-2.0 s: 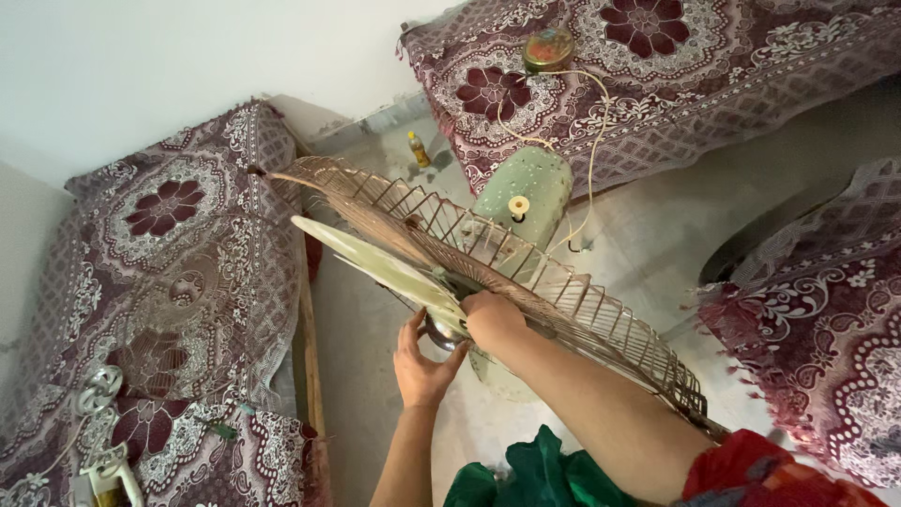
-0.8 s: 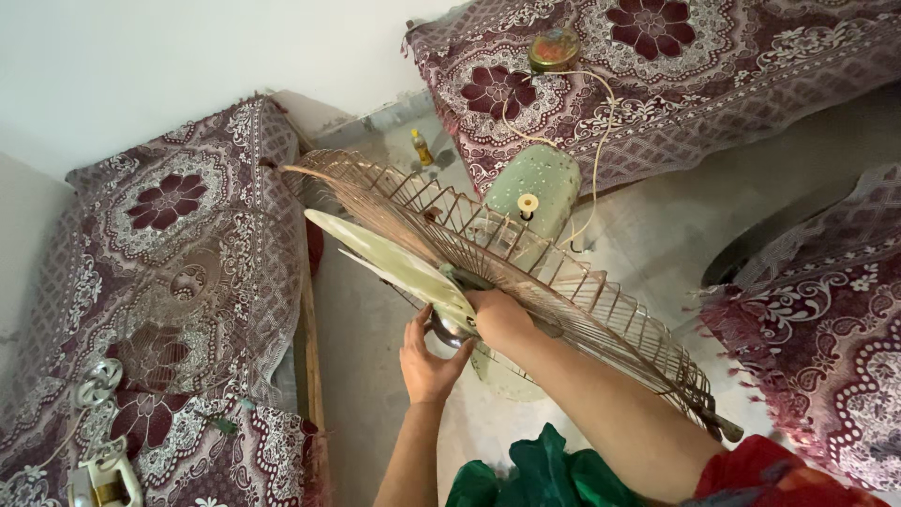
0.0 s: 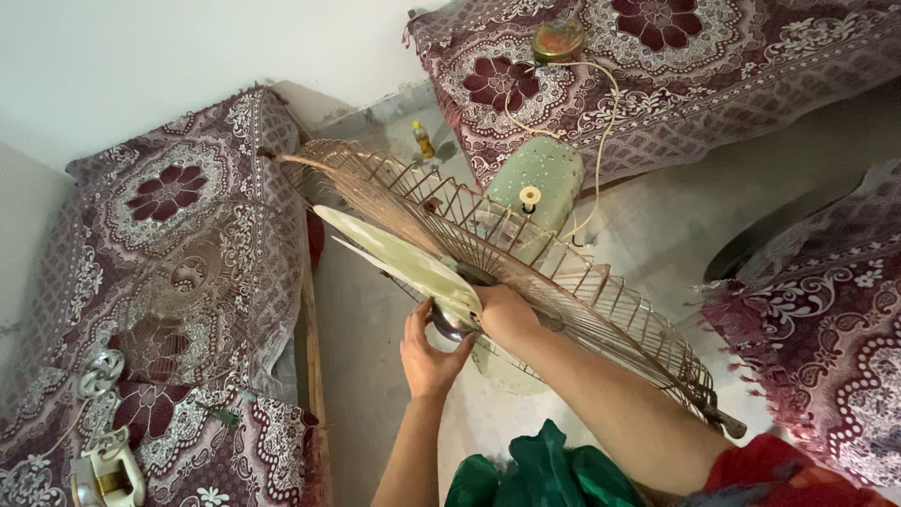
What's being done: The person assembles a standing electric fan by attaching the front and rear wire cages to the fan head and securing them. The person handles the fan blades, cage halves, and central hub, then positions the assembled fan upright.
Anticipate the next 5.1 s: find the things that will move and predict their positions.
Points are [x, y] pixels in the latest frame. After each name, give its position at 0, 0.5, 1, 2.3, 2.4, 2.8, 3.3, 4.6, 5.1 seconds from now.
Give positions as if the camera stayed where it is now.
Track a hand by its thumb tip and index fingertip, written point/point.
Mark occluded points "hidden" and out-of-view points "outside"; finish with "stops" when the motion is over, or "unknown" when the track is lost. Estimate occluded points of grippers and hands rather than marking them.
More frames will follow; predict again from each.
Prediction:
right hand: [465, 303]/[456, 302] [469, 307]/[462, 305] [465, 301]/[454, 294] [484, 309]/[464, 297] [483, 309]/[465, 301] [481, 310]/[470, 304] [475, 302]/[466, 298] [479, 306]/[474, 297] [508, 347]/[514, 325]

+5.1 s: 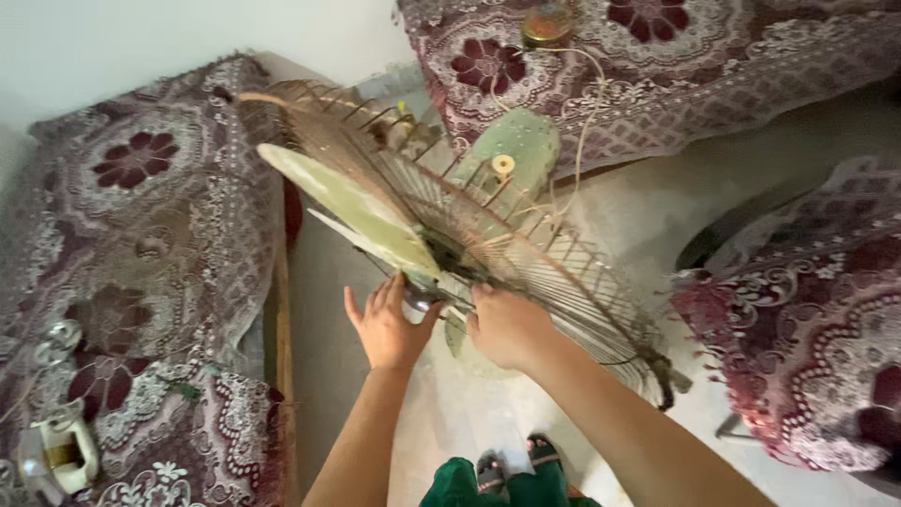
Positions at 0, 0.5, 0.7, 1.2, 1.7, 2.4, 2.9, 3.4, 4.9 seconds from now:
pale green fan blade assembly with chrome hub: [408, 262] [410, 262] [407, 269] [496, 218] [496, 218] [496, 218] [496, 218] [496, 218] [420, 271]
green-handled screwdriver: [180, 387] [180, 387] [180, 387] [180, 387] [180, 387] [183, 381] [93, 336] [297, 341] [474, 288]
left hand: [440, 307]/[399, 273] [443, 306]/[402, 273] [438, 308]/[404, 290] [255, 376]/[192, 358] [55, 484]/outside [120, 452]/[62, 449] [77, 400]/outside [313, 363]/[258, 296] [448, 308]/[405, 267]
right hand: [473, 317]/[481, 296] [457, 334]/[469, 276] [462, 328]/[460, 300] [241, 386]/[224, 349] [159, 425]/[144, 396] [202, 394]/[188, 371] [103, 343]/[97, 330] [286, 365]/[292, 315] [499, 323]/[485, 283]

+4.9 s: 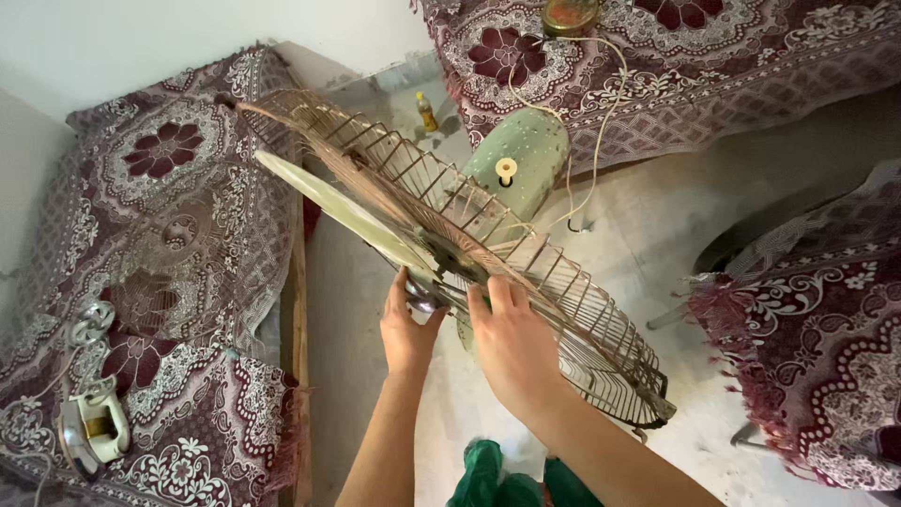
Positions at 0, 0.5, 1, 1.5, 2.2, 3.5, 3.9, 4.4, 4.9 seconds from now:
right hand: [491, 330]/[479, 288] [484, 329]/[470, 287] [486, 328]/[467, 282] [484, 327]/[468, 288] [482, 321]/[476, 298] [473, 320]/[486, 308] [479, 320]/[482, 309] [475, 321]/[471, 303] [459, 316]/[477, 307]

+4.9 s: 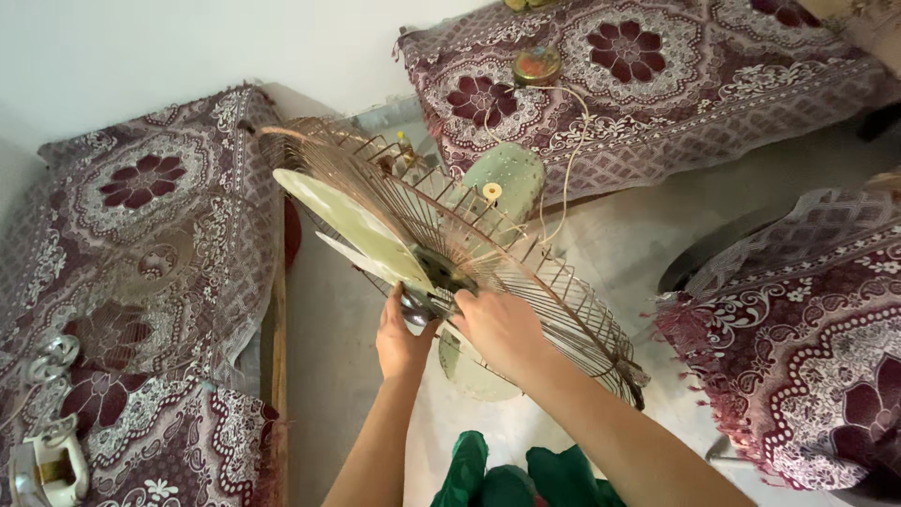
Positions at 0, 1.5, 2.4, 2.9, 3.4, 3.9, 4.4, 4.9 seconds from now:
right hand: [455, 320]/[471, 313] [461, 326]/[468, 298] [478, 321]/[469, 302] [463, 316]/[472, 310] [482, 321]/[472, 298] [476, 319]/[467, 306] stops

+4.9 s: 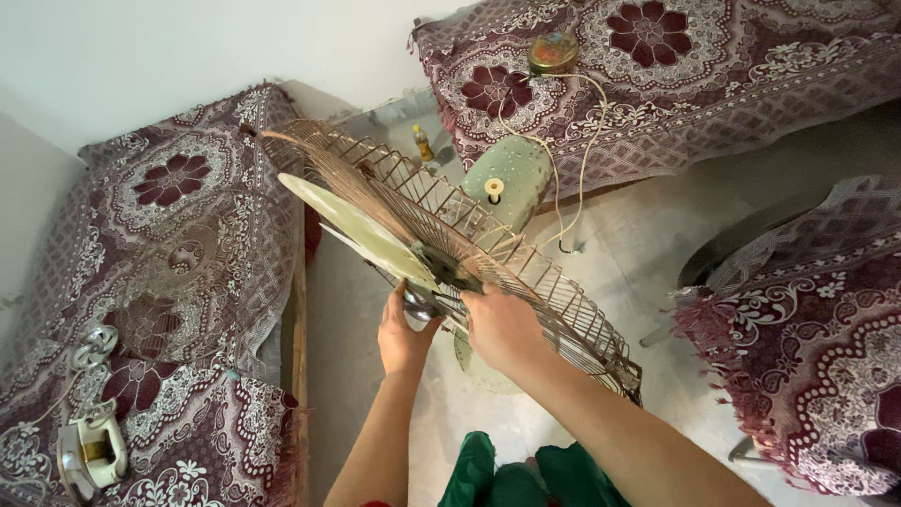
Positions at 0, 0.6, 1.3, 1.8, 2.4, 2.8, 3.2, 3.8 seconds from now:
left hand: [442, 320]/[403, 281] [443, 317]/[404, 280] [442, 319]/[403, 282] [443, 320]/[404, 283] [446, 314]/[382, 266] stops

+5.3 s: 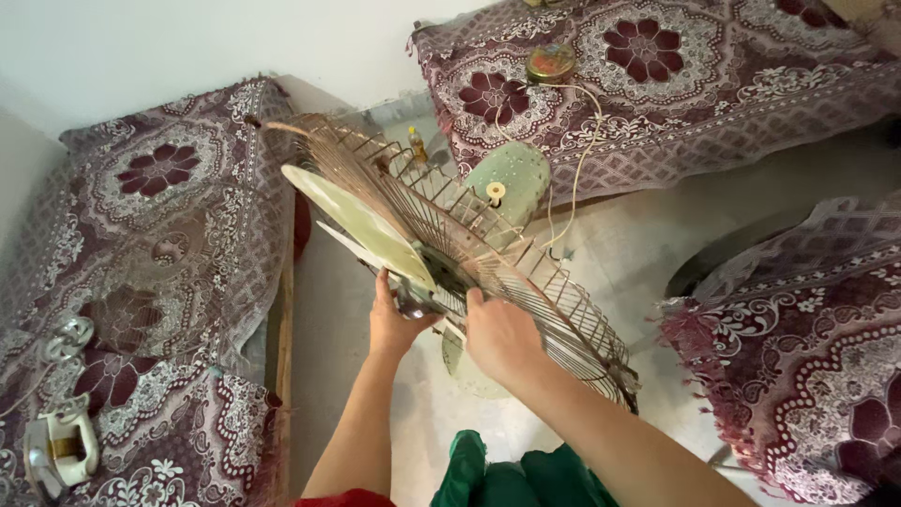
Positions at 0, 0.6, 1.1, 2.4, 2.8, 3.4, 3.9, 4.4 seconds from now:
pale green fan blade assembly with chrome hub: [415, 276] [444, 282] [444, 282] hidden hidden hidden hidden hidden
green-handled screwdriver: [459, 306] [293, 293] [198, 305] [169, 382] stops
round wire front fan cage: [169, 256] [169, 256] [169, 256] [169, 256] [167, 244] [181, 238] [74, 172] [37, 177]
left hand: [440, 315]/[382, 264] [315, 299]/[244, 256] [169, 335]/[97, 303] [111, 360]/[64, 363] [126, 345]/[88, 338] [109, 346]/[66, 349] outside outside
right hand: [474, 319]/[479, 308] [307, 318]/[307, 289] [201, 320]/[204, 297] [166, 370]/[165, 352] [177, 291]/[185, 259] [191, 284]/[202, 254] [123, 245]/[153, 222] [112, 249]/[144, 235]

